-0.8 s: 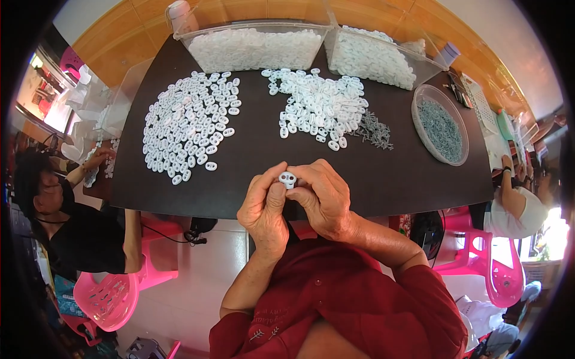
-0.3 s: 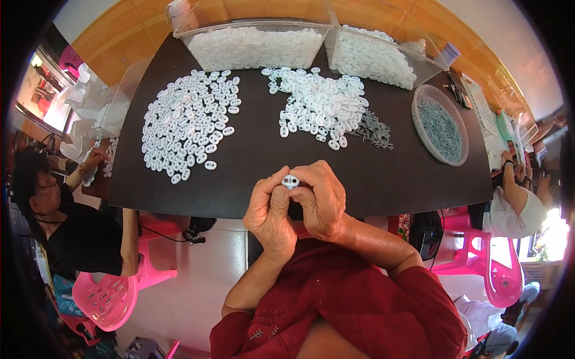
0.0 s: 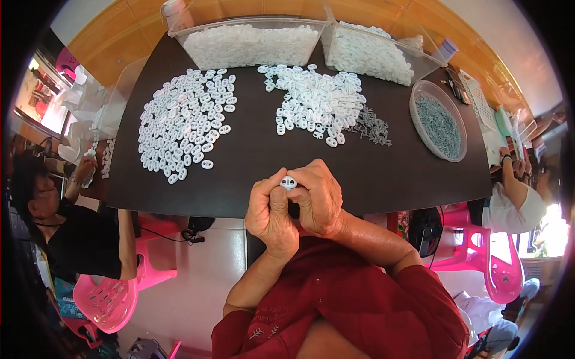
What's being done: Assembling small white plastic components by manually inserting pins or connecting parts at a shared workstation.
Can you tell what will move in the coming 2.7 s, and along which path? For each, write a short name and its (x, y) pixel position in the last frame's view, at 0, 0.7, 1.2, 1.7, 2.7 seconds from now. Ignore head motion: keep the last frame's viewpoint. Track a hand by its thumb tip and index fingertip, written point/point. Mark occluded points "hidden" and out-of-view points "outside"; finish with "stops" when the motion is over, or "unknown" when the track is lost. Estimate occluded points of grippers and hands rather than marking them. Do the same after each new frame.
white oval plastic component: (287, 183) (327, 147) (394, 14) hidden hidden
left hand: (278, 187)/(281, 173) (294, 171)/(294, 158) (306, 141)/(313, 139) (307, 149)/(311, 147) (313, 167)/(309, 166)
right hand: (287, 187)/(293, 173) (338, 147)/(337, 144) (397, 16)/(397, 11) (373, 87)/(373, 83) (369, 136)/(369, 131)

